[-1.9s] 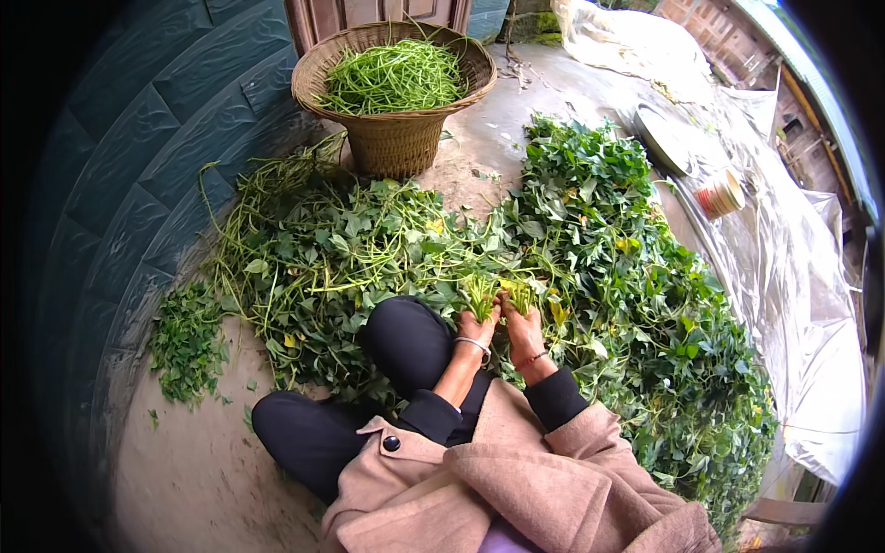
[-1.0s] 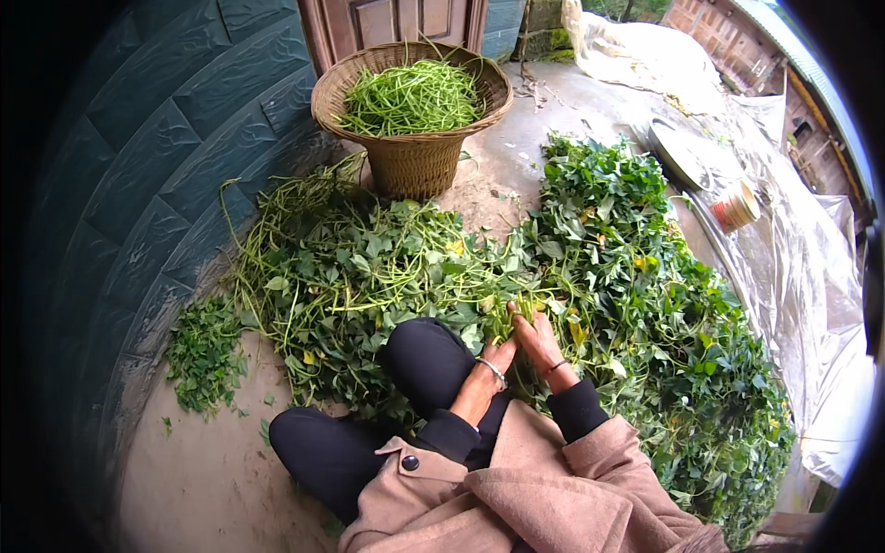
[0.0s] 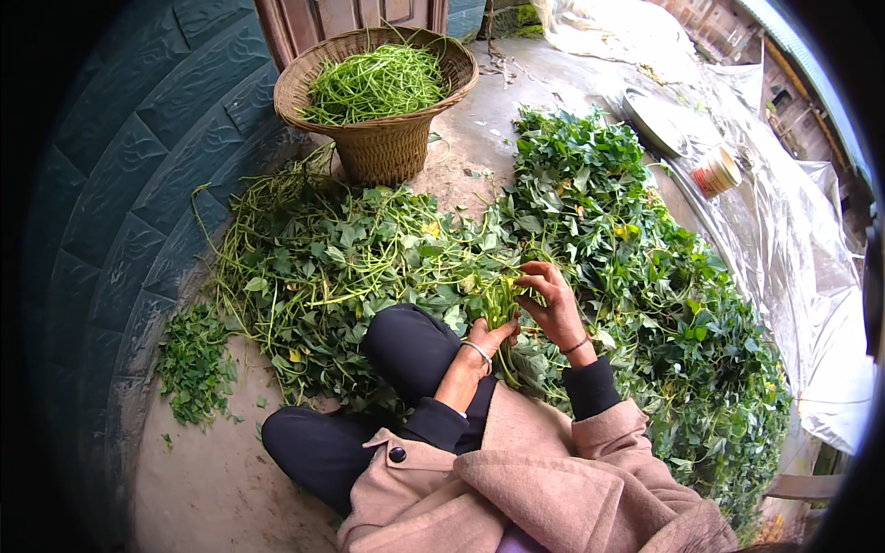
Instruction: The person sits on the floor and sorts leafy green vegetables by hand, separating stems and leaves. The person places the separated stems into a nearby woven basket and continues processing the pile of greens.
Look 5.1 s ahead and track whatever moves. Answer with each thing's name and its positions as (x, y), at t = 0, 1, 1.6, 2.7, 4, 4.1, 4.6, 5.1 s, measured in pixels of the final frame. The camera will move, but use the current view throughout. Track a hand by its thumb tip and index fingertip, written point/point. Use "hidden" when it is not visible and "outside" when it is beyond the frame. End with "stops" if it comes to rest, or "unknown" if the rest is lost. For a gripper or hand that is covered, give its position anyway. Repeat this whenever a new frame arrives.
bunch of green leafy stems: (498, 312) (499, 312) (497, 308) (487, 305) (476, 310) stops
left hand: (517, 320)/(519, 315) (516, 320)/(516, 322) (513, 315)/(512, 321) (503, 309)/(503, 313) (485, 298)/(487, 302) (484, 297)/(488, 299) (485, 298)/(488, 297) (482, 298)/(482, 295)
right hand: (522, 298)/(522, 282) (541, 292)/(540, 291) (535, 295)/(536, 291) (563, 271)/(574, 244) (525, 308)/(523, 302) (518, 312)/(517, 307) (505, 331)/(503, 322) (521, 326)/(523, 320)

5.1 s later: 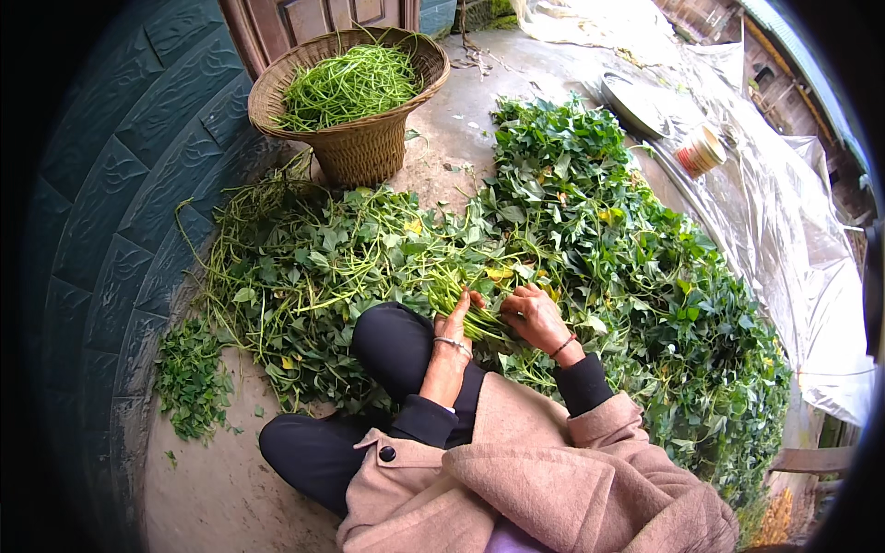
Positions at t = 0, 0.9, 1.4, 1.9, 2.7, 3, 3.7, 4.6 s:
bunch of green leafy stems: (463, 311) (465, 313) (463, 314) (458, 315) (458, 307) (451, 309) (444, 308) (444, 305)
left hand: (466, 292)/(465, 289) (450, 287)/(462, 295) (451, 288)/(461, 294) (453, 292)/(455, 293) (456, 287)/(453, 285) (442, 286)/(446, 288) (435, 286)/(442, 287) (442, 288)/(445, 285)
right hand: (507, 317)/(508, 312) (491, 342)/(516, 282) (488, 347)/(512, 288) (492, 352)/(511, 289) (498, 318)/(492, 314) (499, 325)/(485, 328) (486, 326)/(471, 320) (479, 329)/(473, 319)

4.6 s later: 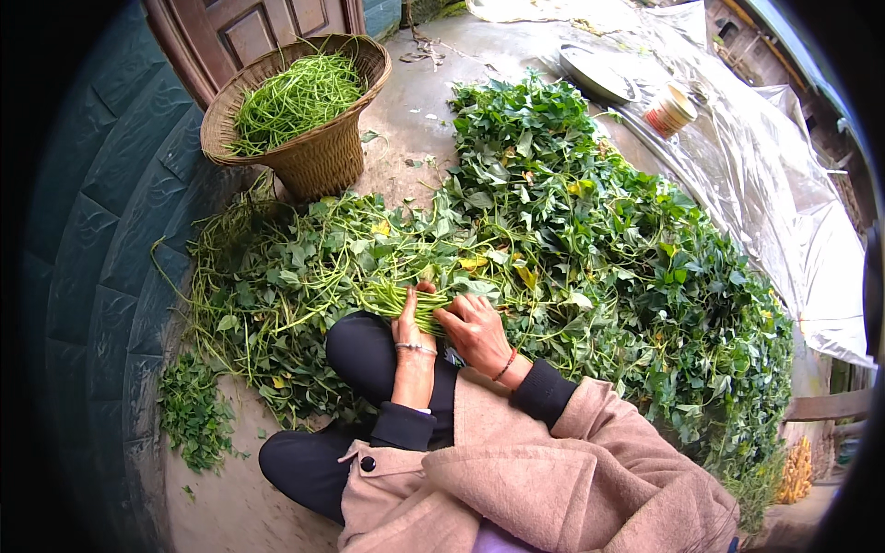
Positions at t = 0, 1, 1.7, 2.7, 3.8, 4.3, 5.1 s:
bunch of green leafy stems: (413, 306) (403, 304) (298, 358) (253, 353) (226, 327) (222, 334) (214, 338)
left hand: (411, 289)/(414, 285) (404, 289)/(408, 285) (296, 337)/(301, 331) (227, 335)/(237, 323) (209, 315)/(217, 310) (206, 319)/(216, 320) (196, 328)/(204, 327)
right hand: (450, 325)/(442, 316) (532, 262)/(527, 260) (346, 345)/(349, 337) (282, 283)/(271, 258) (254, 265)/(251, 260) (247, 310)/(252, 304) (245, 300)/(238, 294)

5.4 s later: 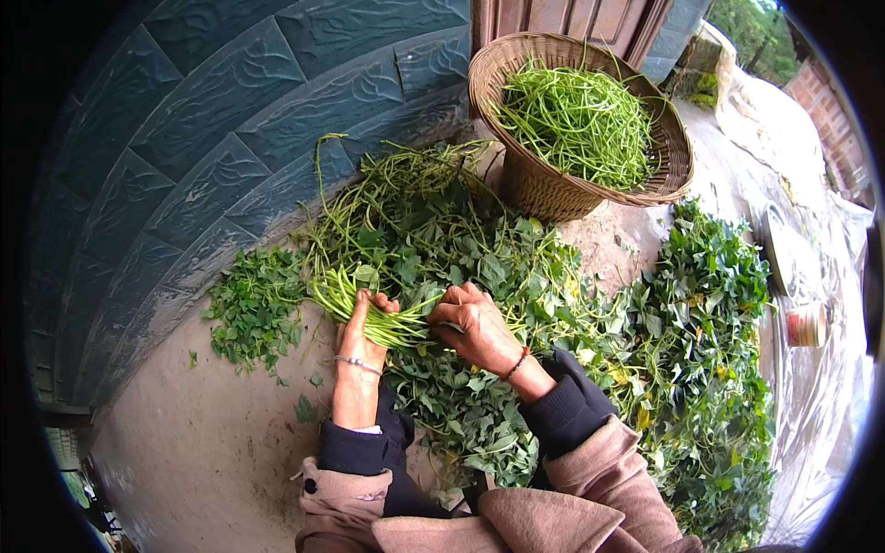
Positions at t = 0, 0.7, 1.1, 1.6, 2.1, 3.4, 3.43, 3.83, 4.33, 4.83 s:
bunch of green leafy stems: (371, 318) (372, 318) (376, 317) (376, 320) (379, 320) (383, 317) (382, 317) (384, 316) (385, 320) (389, 322)
left hand: (359, 292)/(370, 296) (357, 292)/(368, 298) (375, 296)/(382, 298) (363, 295)/(373, 299) (381, 305)/(390, 307) (393, 304)/(398, 304) (392, 304)/(397, 305) (401, 314)/(405, 318) (400, 318)/(398, 316) (406, 318)/(407, 315)
right hand: (440, 332)/(436, 323) (443, 319)/(442, 310) (456, 319)/(454, 310) (489, 271)/(485, 265) (442, 326)/(439, 316) (442, 316)/(447, 308) (445, 312)/(451, 304) (432, 333)/(425, 320) (438, 338)/(434, 335) (446, 315)/(445, 310)

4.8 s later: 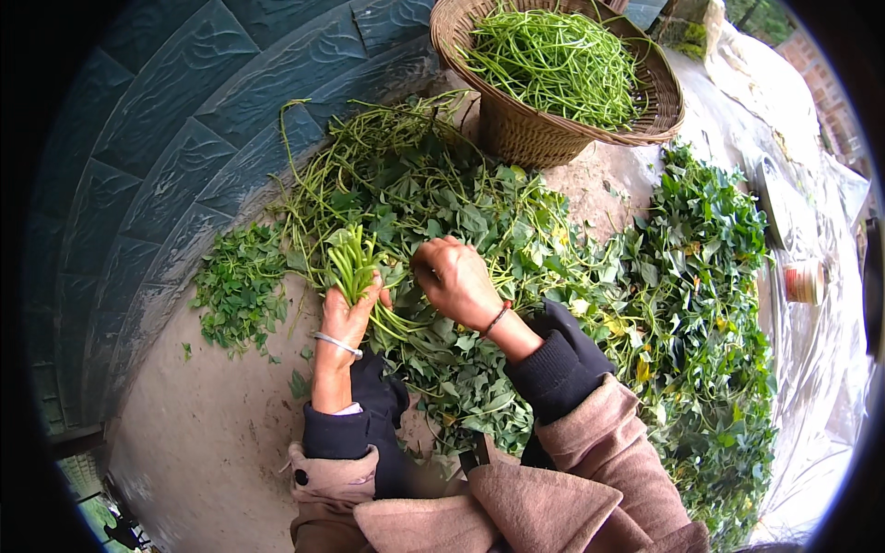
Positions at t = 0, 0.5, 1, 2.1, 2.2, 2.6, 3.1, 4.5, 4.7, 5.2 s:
bunch of green leafy stems: (361, 286) (346, 290) (353, 290) (331, 288) (332, 286) (326, 290) (327, 288) (324, 286) (320, 288) (328, 291)
left hand: (378, 280)/(380, 277) (356, 274)/(361, 270) (366, 276)/(370, 275) (333, 268)/(341, 268) (332, 266)/(340, 267) (326, 267)/(333, 270) (326, 268)/(333, 271) (330, 270)/(337, 267) (323, 267)/(331, 266) (328, 267)/(338, 270)
right hand: (423, 272)/(421, 267) (450, 225)/(446, 211) (403, 299)/(401, 293) (427, 271)/(426, 267) (436, 247)/(433, 242) (407, 297)/(397, 288) (415, 281)/(415, 272) (427, 248)/(426, 245) (408, 280)/(408, 272) (404, 301)/(402, 289)

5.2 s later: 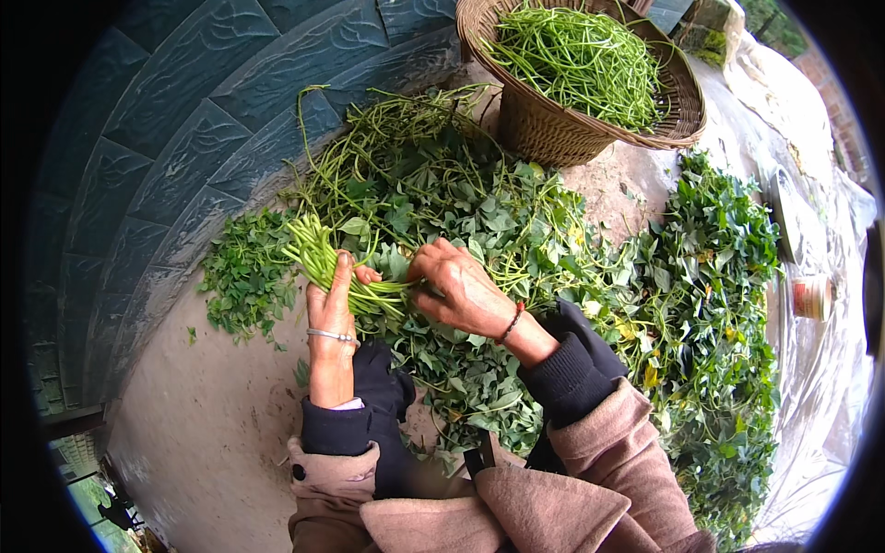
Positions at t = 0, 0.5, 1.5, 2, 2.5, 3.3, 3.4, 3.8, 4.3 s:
left hand: (343, 255)/(353, 258) (331, 255)/(343, 259) (331, 259)/(345, 266) (346, 257)/(358, 265) (331, 258)/(345, 261) stops
right hand: (420, 293)/(419, 280) (431, 254)/(434, 242) (408, 305)/(402, 294) (435, 256)/(437, 249) (413, 300)/(404, 288) (403, 302)/(398, 292) (407, 295)/(398, 281) (405, 282)/(401, 274) (405, 299)/(397, 290)

